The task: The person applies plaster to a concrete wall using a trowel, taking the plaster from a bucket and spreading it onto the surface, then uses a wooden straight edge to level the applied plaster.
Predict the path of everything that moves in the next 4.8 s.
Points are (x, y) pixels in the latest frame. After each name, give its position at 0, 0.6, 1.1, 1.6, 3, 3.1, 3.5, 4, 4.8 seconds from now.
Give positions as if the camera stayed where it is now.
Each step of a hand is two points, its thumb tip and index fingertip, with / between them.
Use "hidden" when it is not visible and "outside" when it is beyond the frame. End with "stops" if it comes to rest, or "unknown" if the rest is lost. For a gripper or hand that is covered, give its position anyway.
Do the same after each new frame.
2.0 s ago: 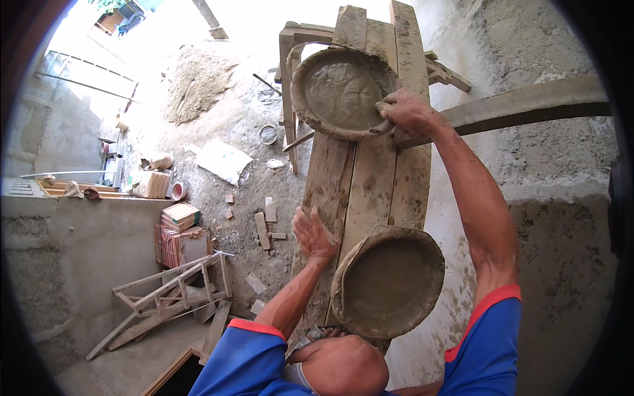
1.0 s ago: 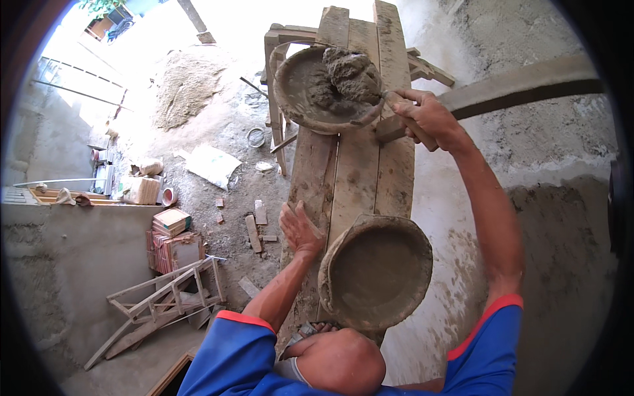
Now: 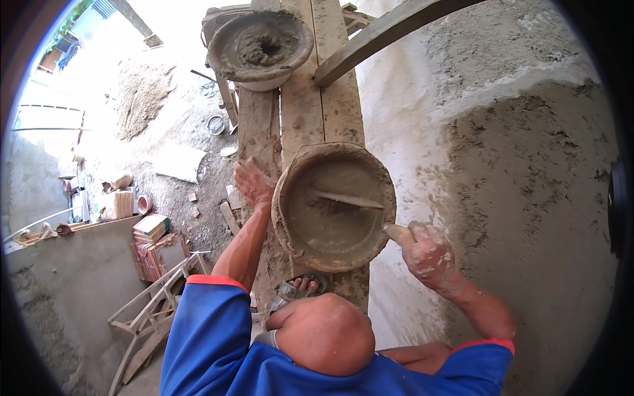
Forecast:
pointed trowel with wooden handle: (374, 210) (307, 33) (276, 57) (277, 53) (378, 198) (366, 222) (359, 215) (362, 191) (374, 206)
right hand: (409, 243)/(398, 227) (321, 37)/(319, 31) (278, 58)/(285, 64) (282, 56)/(290, 61) (412, 244)/(397, 222) (407, 248)/(391, 228) (380, 244)/(370, 226) (377, 221)/(377, 213) (400, 246)/(388, 223)

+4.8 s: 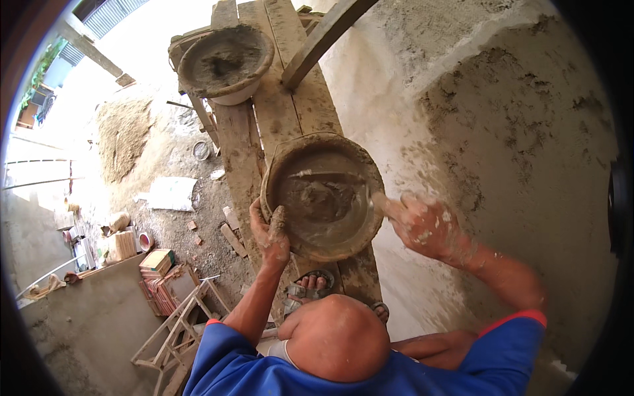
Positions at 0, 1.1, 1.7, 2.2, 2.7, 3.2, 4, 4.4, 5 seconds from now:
pointed trowel with wooden handle: (361, 186) (364, 189) (339, 192) (361, 217) (341, 171) (348, 213) (344, 167) (346, 218) (360, 160)
plaster-coated bucket with wire handle: (323, 197) (328, 168) (326, 192) (325, 198) (325, 194) (325, 196) (325, 195) (329, 195) (327, 190)
left hand: (281, 207)/(270, 196) (278, 206)/(263, 191) (283, 201)/(269, 188) (281, 207)/(269, 196) (279, 207)/(268, 195) (280, 207)/(270, 196) (283, 227)/(273, 217) (292, 224)/(275, 207) (291, 210)/(276, 188)
right hand: (396, 219)/(379, 199) (379, 214)/(364, 199) (353, 218)/(353, 211) (389, 241)/(378, 221) (366, 201)/(359, 196) (360, 226)/(350, 215) (369, 190)/(364, 185) (359, 231)/(354, 222) (390, 173)/(376, 159)

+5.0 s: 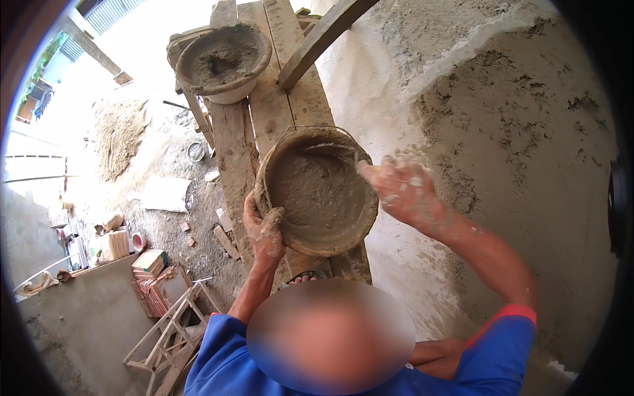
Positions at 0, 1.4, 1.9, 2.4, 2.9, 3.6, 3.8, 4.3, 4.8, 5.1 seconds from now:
pointed trowel with wooden handle: (351, 160) (415, 216) (376, 207) (338, 173) (330, 219) (345, 186) (339, 211) (372, 162) (338, 211) (341, 207)
plaster-coated bucket with wire handle: (317, 191) (315, 196) (311, 196) (313, 194) (313, 195) (316, 190) (313, 193) (313, 192) (310, 194) (304, 200)
left hand: (280, 210)/(267, 189) (277, 226)/(260, 208) (278, 225)/(259, 208) (279, 226)/(261, 208) (281, 224)/(260, 206) (275, 215)/(258, 198) (276, 219)/(260, 198) (275, 217)/(259, 194) (274, 223)/(258, 200) (266, 231)/(250, 209)
right hand: (380, 174)/(367, 160) (419, 252)/(421, 235) (403, 247)/(402, 221) (360, 198)/(358, 194) (351, 238)/(344, 221) (355, 208)/(350, 201) (352, 227)/(347, 217) (404, 195)/(397, 179) (363, 228)/(361, 212) (365, 226)/(367, 208)

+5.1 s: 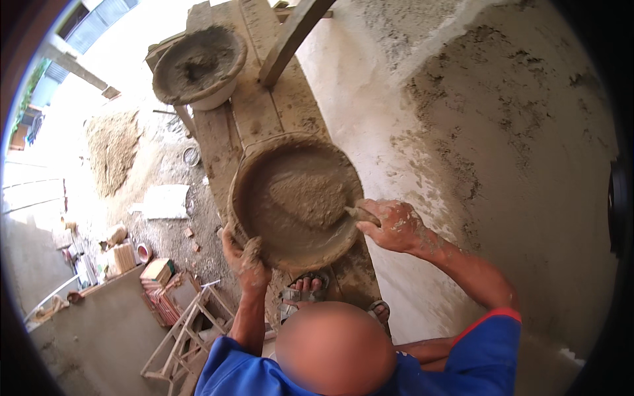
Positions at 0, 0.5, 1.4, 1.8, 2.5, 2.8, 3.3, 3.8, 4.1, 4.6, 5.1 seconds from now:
pointed trowel with wooden handle: (335, 206) (361, 176) (347, 201) (331, 214) (372, 160) (536, 70) (338, 192) (342, 198) (391, 154) (380, 172) (327, 207)
left hand: (260, 238)/(242, 217) (250, 244)/(229, 224) (270, 234)/(249, 210) (261, 235)/(243, 215) (248, 240)/(231, 218) (258, 237)/(240, 216) (268, 233)/(244, 210) (256, 236)/(239, 216) stops
right hand: (362, 225)/(363, 205) (410, 195)/(406, 170) (377, 204)/(362, 195) (365, 233)/(357, 210) (423, 185)/(419, 157) (541, 91)/(544, 82) (377, 217)/(363, 201) (385, 228)/(385, 199) (423, 173)/(421, 163) (429, 202)/(417, 191) (371, 231)/(363, 206)

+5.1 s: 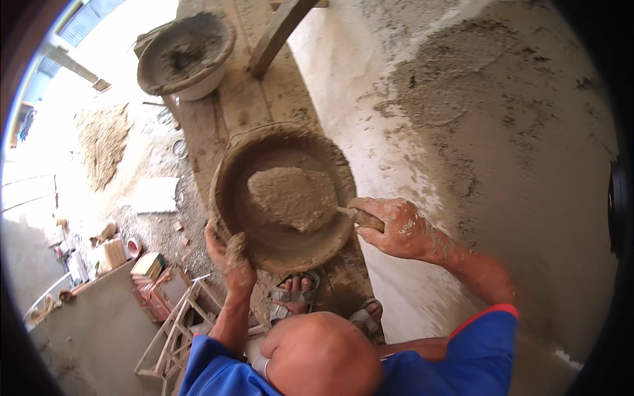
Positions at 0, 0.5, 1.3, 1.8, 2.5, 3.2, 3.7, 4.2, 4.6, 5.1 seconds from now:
pointed trowel with wooden handle: (319, 204) (436, 106) (321, 215) (376, 217) (371, 171) (353, 221) (524, 197) (357, 169) (317, 220) (391, 263)
plaster-coated bucket with wire handle: (283, 198) (290, 197) (291, 195) (281, 197) (294, 194) (290, 196) (287, 195) (301, 195) (294, 195) (283, 196)
left hand: (242, 233)/(224, 213) (240, 234)/(222, 212) (249, 232)/(227, 208) (232, 235)/(217, 215) (253, 231)/(230, 206) (240, 229)/(224, 211) (236, 228)/(221, 210) (261, 229)/(237, 203) (254, 229)/(232, 207) (234, 228)/(221, 211)
right hand: (366, 230)/(357, 203) (454, 123)/(454, 116) (347, 228)/(335, 215) (427, 247)/(421, 218) (419, 204)/(411, 183) (391, 251)/(391, 226) (518, 219)/(523, 206) (402, 202)/(389, 188) (353, 239)/(348, 217) (433, 285)/(433, 262)

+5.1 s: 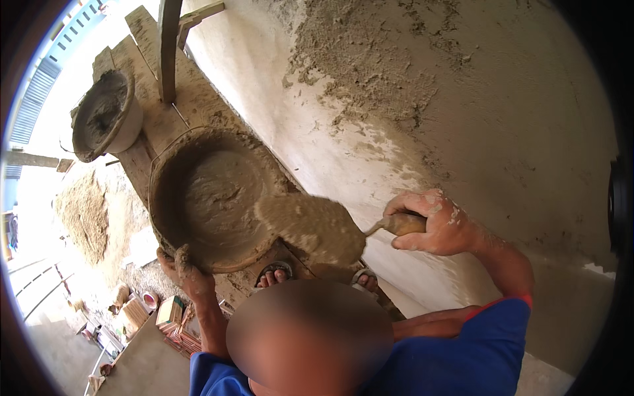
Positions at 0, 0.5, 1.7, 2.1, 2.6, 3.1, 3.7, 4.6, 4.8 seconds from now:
pointed trowel with wooden handle: (337, 230) (430, 130) (373, 239) (481, 181) (263, 190) (272, 192) (455, 61) (250, 191) (290, 126)
left hand: (185, 245)/(171, 234) (186, 245)/(175, 234) (181, 244)/(173, 233) (185, 245)/(173, 233) (212, 237)/(186, 223) (193, 240)/(177, 225) (189, 243)/(174, 230) (196, 240)/(178, 222) (187, 242)/(169, 225)
right hand: (397, 240)/(388, 214) (458, 177)/(459, 149) (420, 250)/(417, 228) (491, 208)/(494, 185) (299, 188)/(289, 182) (347, 208)/(334, 176) (500, 122)/(495, 90) (320, 206)/(310, 171) (372, 133)/(357, 103)

